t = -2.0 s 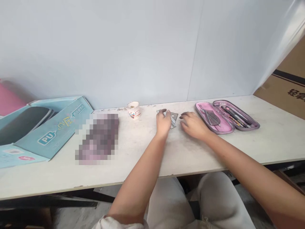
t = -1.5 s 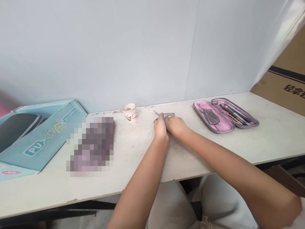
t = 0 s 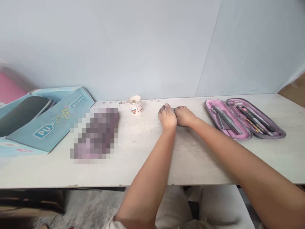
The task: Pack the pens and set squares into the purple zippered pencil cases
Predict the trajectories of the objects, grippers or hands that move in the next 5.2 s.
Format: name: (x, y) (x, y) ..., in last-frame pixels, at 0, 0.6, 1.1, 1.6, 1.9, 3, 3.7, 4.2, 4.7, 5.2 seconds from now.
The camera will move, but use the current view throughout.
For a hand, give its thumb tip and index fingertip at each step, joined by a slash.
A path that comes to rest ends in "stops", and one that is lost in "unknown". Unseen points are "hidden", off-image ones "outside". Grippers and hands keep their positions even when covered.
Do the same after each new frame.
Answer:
purple zippered pencil case: (244, 118) (244, 118) (244, 118) (255, 116) (225, 123) (189, 119) (197, 142) (198, 145) (199, 150) (198, 160)
grey transparent set squares: (225, 120) (225, 120) (225, 120) (227, 115) (223, 130) hidden hidden hidden hidden hidden
slim dark pen: hidden (194, 100) (243, 109) hidden hidden hidden hidden hidden hidden hidden
bunch of assorted pens: (254, 119) (254, 119) (262, 117) (271, 115) (240, 117) hidden hidden hidden hidden hidden
right hand: (174, 118)/(175, 114) (197, 107)/(194, 103) (242, 112)/(239, 107) unknown

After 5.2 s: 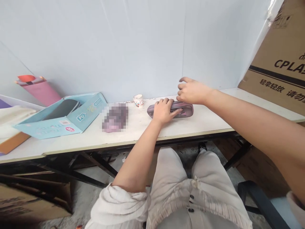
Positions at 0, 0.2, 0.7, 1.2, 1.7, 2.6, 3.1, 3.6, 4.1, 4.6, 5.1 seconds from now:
purple zippered pencil case: (171, 111) (171, 114) (170, 113) (167, 111) (169, 109) (177, 105) (177, 103) (173, 104) (181, 97) (191, 89) (189, 98)
left hand: (182, 111)/(174, 105) (179, 109)/(173, 107) (172, 106)/(172, 108) (164, 103)/(165, 105) (159, 99)/(162, 101) (166, 93)/(168, 97) (162, 92)/(166, 96) (156, 104)/(159, 101) (161, 91)/(164, 93) (178, 76)/(180, 78) (184, 97)/(183, 100)
right hand: (179, 101)/(185, 105) (170, 107)/(177, 110) (170, 103)/(173, 106) (169, 112)/(172, 107) (171, 106)/(175, 104) (179, 106)/(183, 102) (179, 104)/(183, 100) (180, 105)/(182, 100) (193, 105)/(194, 96) (193, 102)/(194, 98) (195, 97)/(196, 99)

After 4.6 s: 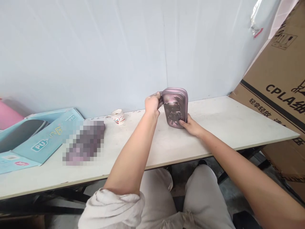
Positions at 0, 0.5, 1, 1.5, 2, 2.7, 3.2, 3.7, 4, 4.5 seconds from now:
purple zippered pencil case: (175, 107) (174, 116) (135, 131) (125, 132) stops
purple zippered pencil case: (86, 142) (86, 142) (86, 142) (89, 147) (97, 129) (167, 99) (164, 110) (166, 112) (173, 117) (175, 117)
left hand: (160, 93)/(161, 95) (169, 115)/(169, 117) (133, 132)/(130, 129) (86, 139)/(81, 144) (83, 121)/(89, 122) (151, 95)/(153, 98) (154, 109)/(163, 106) unknown
right hand: (179, 121)/(181, 114) (181, 115)/(183, 115) (139, 132)/(145, 127) (97, 149)/(101, 143) (99, 108)/(96, 108) (197, 84)/(193, 89) (177, 130)/(174, 131) (169, 117)/(167, 107) (188, 117)/(185, 113) (189, 120)/(190, 109)

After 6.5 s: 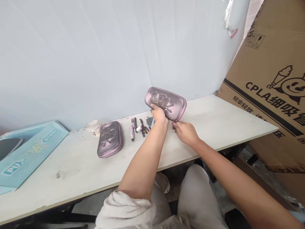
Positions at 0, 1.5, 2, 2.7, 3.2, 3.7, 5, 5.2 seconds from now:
purple zippered pencil case: (165, 104) (163, 120) (159, 121) stops
pink highlighter: (132, 132) (129, 126) (119, 125) (123, 132) stops
pale lilac pen: hidden hidden hidden hidden (143, 117) (151, 119) (144, 123) (146, 124)
right hand: (174, 123)/(173, 130) (160, 114)/(163, 111) (131, 135)/(137, 137) (132, 129)/(135, 127) (140, 115)/(147, 120) (148, 118)/(158, 125) (138, 124)/(140, 120) (142, 120)/(144, 120)

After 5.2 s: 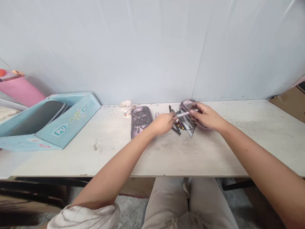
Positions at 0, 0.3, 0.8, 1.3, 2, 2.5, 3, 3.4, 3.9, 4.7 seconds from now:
purple zippered pencil case: (141, 122) (141, 122) (141, 122) (141, 122) (141, 122) (141, 122) (141, 122) (142, 126) (153, 119) (233, 111)
purple zippered pencil case: (196, 115) (196, 115) (196, 115) (196, 115) (196, 115) (196, 115) (196, 115) (195, 115) (180, 110) (180, 110)
pale lilac pen: (184, 114) (186, 108) (192, 111) (193, 112) (194, 111) (195, 114) (188, 116) (183, 117) hidden hidden
left hand: (177, 117)/(175, 123) (175, 112)/(172, 118) (170, 111)/(170, 111) (188, 114)/(184, 124) (186, 114)/(184, 119) (190, 114)/(187, 120) (193, 103)/(193, 108) (146, 117)/(132, 114) (153, 108)/(155, 107) (235, 89)/(226, 98)
right hand: (189, 110)/(188, 111) (193, 105)/(192, 106) (196, 112)/(195, 110) (206, 111)/(200, 110) (203, 113)/(199, 108) (205, 112)/(203, 113) (185, 122)/(187, 123) (197, 112)/(202, 109) (186, 94)/(179, 91) (279, 84)/(261, 89)

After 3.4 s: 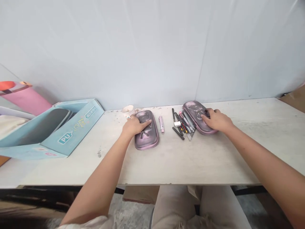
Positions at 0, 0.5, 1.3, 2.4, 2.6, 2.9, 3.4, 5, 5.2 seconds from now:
purple zippered pencil case: (146, 130) (157, 124) (247, 113) (270, 112) (268, 116) (265, 119) (280, 87) (278, 89) (279, 96)
purple zippered pencil case: (200, 117) (184, 112) stops
bunch of assorted pens: hidden hidden hidden hidden (267, 122) (271, 121) (263, 93) (229, 112) (229, 112)
left hand: (150, 121)/(136, 118) (157, 112)/(158, 111) (244, 89)/(235, 98) (262, 97)/(237, 100) (250, 97)/(245, 103) (265, 124)/(249, 106) (263, 88)/(251, 78) unknown
right hand: (202, 113)/(207, 110) (190, 96)/(183, 93) (296, 81)/(273, 87) (273, 108)/(257, 95) (286, 111)/(274, 104) (294, 123)/(282, 116) (288, 92)/(279, 69) (277, 113)/(267, 122) outside/(303, 127)

